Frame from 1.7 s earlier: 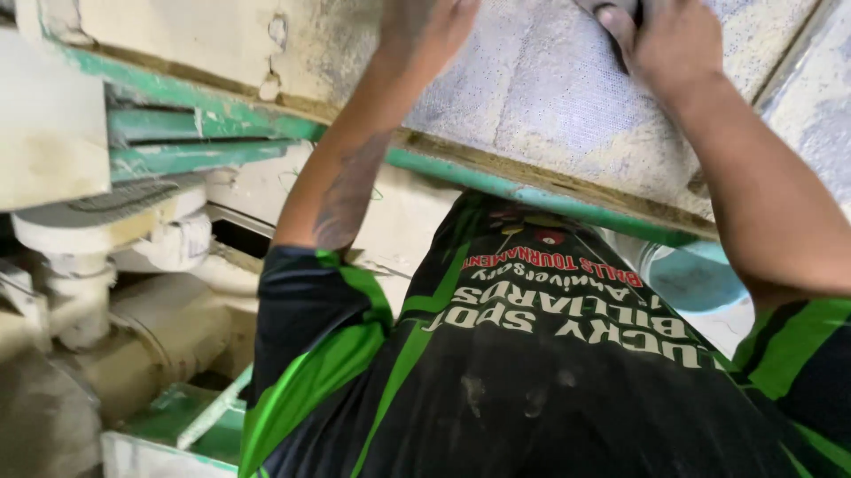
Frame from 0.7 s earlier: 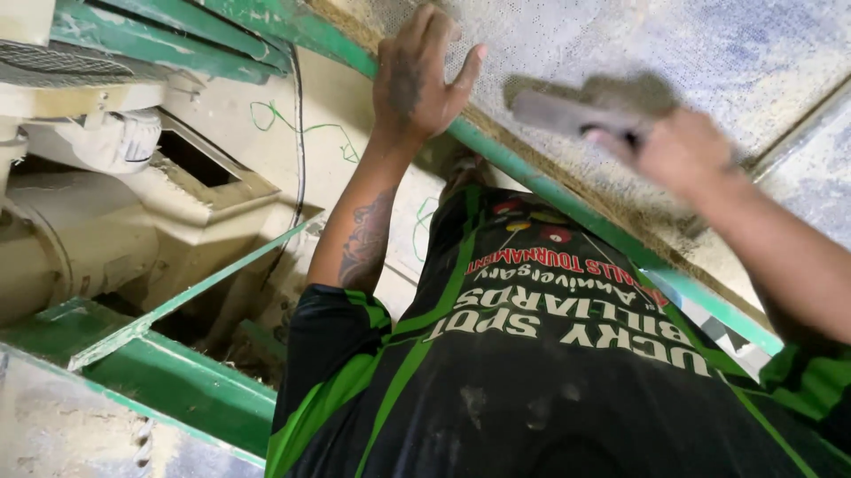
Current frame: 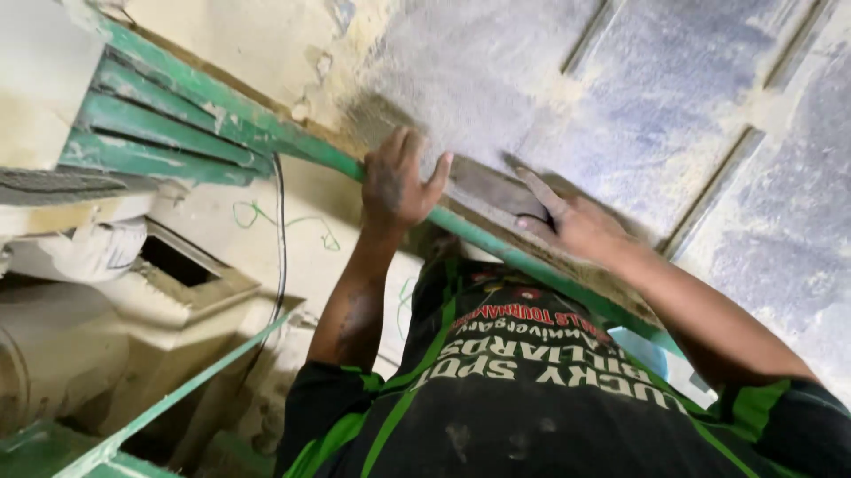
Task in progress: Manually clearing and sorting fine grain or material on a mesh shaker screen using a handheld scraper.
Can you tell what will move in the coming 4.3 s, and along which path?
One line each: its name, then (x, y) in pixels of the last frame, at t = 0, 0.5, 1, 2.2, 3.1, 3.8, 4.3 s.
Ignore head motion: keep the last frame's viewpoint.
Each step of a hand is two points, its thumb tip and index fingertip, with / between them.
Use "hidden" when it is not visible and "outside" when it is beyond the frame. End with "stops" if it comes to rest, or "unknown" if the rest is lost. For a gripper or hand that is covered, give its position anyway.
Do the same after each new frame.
wooden-handled wire brush: (512, 202) (529, 168) (590, 126) (510, 86) (535, 104) (547, 163) (496, 192)
left hand: (450, 156)/(424, 140) (446, 153)/(422, 134) (441, 164)/(419, 144) (440, 157)/(422, 142) (448, 159)/(429, 147) (447, 160)/(427, 153) (488, 204)/(481, 154)
right hand: (522, 230)/(526, 177) (539, 170)/(538, 143) (578, 164)/(600, 137) (482, 87)/(491, 42) (509, 103)/(525, 66) (534, 153)/(556, 118) (489, 211)/(487, 178)

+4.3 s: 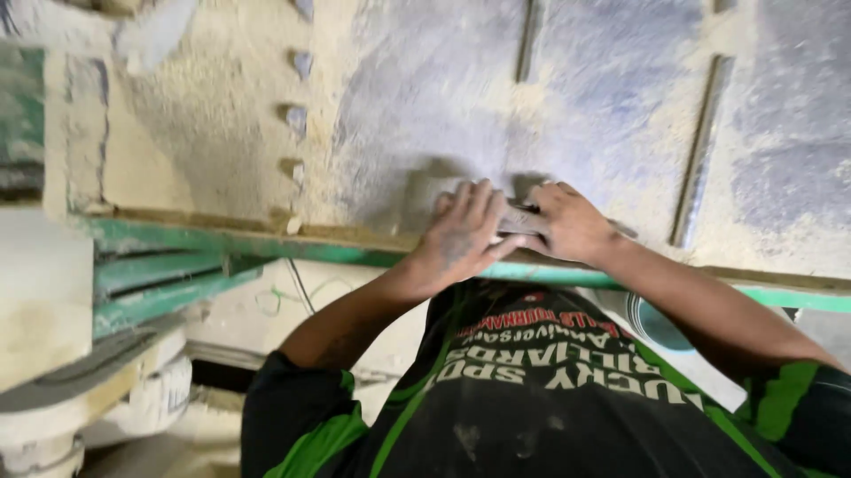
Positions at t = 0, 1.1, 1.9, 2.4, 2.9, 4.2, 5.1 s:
wooden-handled wire brush: (519, 222) (541, 237) (583, 148) (542, 163) (455, 164) (577, 138) (534, 162)
left hand: (517, 237)/(492, 194) (522, 231)/(505, 205) (557, 138)/(583, 96) (547, 176)/(555, 112) (426, 73)/(404, 43) (324, 271)/(301, 250) (310, 270)/(288, 253)
right hand: (517, 240)/(504, 211) (543, 256)/(528, 220) (561, 173)/(568, 136) (542, 180)/(544, 151) (473, 189)/(474, 151) (574, 149)/(593, 119) (546, 182)/(557, 193)

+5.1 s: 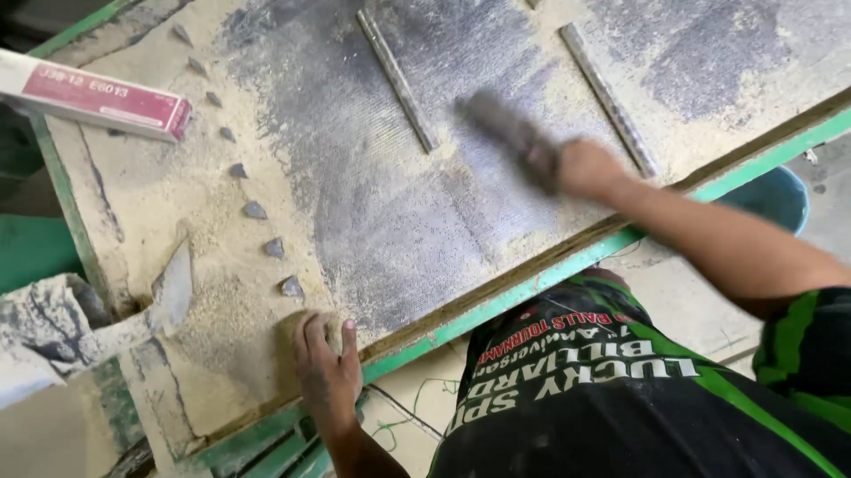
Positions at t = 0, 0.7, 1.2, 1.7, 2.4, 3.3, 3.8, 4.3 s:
wooden-handled wire brush: (523, 139) (579, 65) (594, 27) (487, 256) (722, 129) (741, 41) (818, 5) outside
left hand: (349, 321)/(327, 313) (352, 306)/(329, 297) (353, 303)/(330, 295) (464, 278)/(435, 231) (688, 149)/(672, 111) (668, 138)/(632, 129) (662, 143)/(627, 140) (646, 147)/(618, 146)
right hand: (541, 154)/(558, 159) (561, 120)/(585, 123) (559, 85)/(586, 89) (505, 270)/(472, 240) (731, 142)/(729, 102) (766, 47)/(755, 24) (828, 12)/(824, 6) outside

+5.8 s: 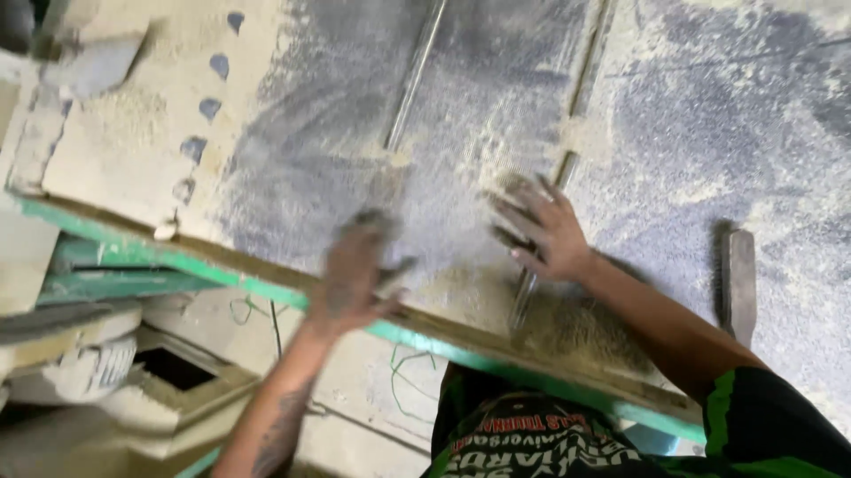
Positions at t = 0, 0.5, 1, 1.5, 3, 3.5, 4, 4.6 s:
wooden-handled wire brush: (739, 289) (739, 289) (739, 289) (739, 289) hidden hidden (437, 241) (533, 210)
short metal rod: (540, 244) (518, 184) (478, 176) (461, 201) (399, 180) stops
left hand: (410, 283)/(395, 234) (544, 258)/(565, 231) (514, 303)/(549, 276) (428, 296)/(457, 271) (343, 219)/(325, 215) (333, 218)/(319, 213) (319, 197)/(311, 201) (318, 200)/(313, 216)
right hand: (507, 245)/(496, 201) (460, 249)/(447, 228) (387, 217)/(362, 190) (402, 205)/(385, 170) unknown

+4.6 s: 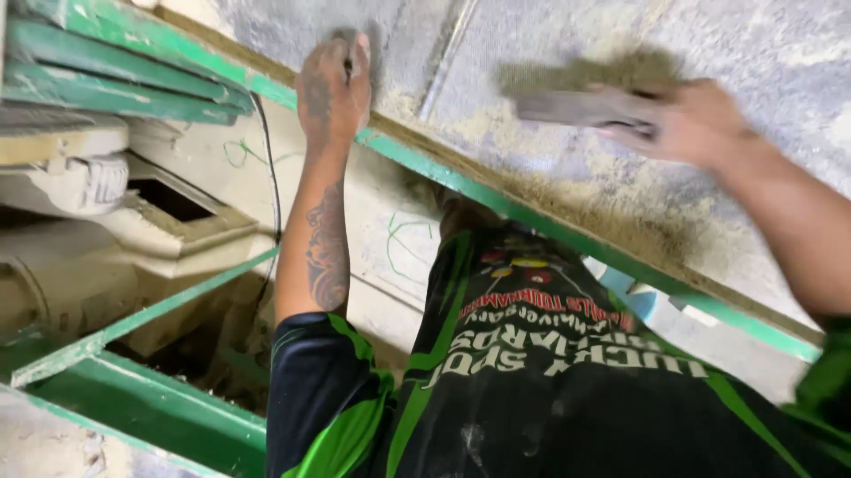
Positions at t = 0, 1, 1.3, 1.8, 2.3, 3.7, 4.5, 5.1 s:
wooden-handled wire brush: (598, 109) (628, 190) (609, 122) (788, 161) (763, 160) (575, 47) (565, 6) (592, 175)
left hand: (361, 42)/(350, 65) (375, 44)/(360, 54) (373, 45)/(359, 59) (379, 57)/(358, 68) (386, 67)/(368, 75) (397, 78)/(376, 53) (390, 80)/(369, 60) (396, 73)/(377, 52)
right hand: (609, 147)/(592, 91) (659, 211)/(635, 175) (623, 137)/(626, 118) (762, 196)/(798, 167) (746, 153)/(764, 156) (560, 79)/(588, 85) (572, 69)/(592, 47) (606, 195)/(611, 171)

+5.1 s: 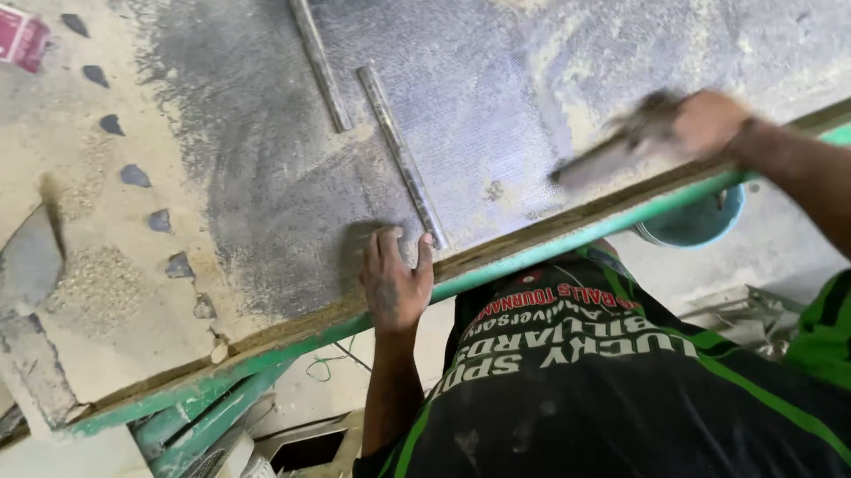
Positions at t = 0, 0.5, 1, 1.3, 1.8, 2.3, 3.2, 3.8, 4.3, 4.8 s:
wooden-handled wire brush: (618, 151) (624, 158) (597, 164) (680, 7) (658, 85) (638, 157) (705, 170) (722, 63) (675, 155) (662, 138)
left hand: (428, 240)/(401, 234) (431, 236)/(405, 229) (426, 240)/(400, 234) (432, 235)/(406, 232) (449, 231)/(429, 232) (549, 192)/(516, 176) (650, 130)/(628, 80) (645, 148)/(626, 101) (630, 134)/(614, 92) (623, 145)/(612, 106)
right hand: (641, 147)/(625, 123) (652, 171)/(675, 144) (617, 183)/(619, 140) (695, 32)/(735, 8) outside (679, 170)/(683, 145) (717, 175)/(700, 150) (756, 95)/(786, 77) (715, 129)/(772, 121) (701, 129)/(753, 116)

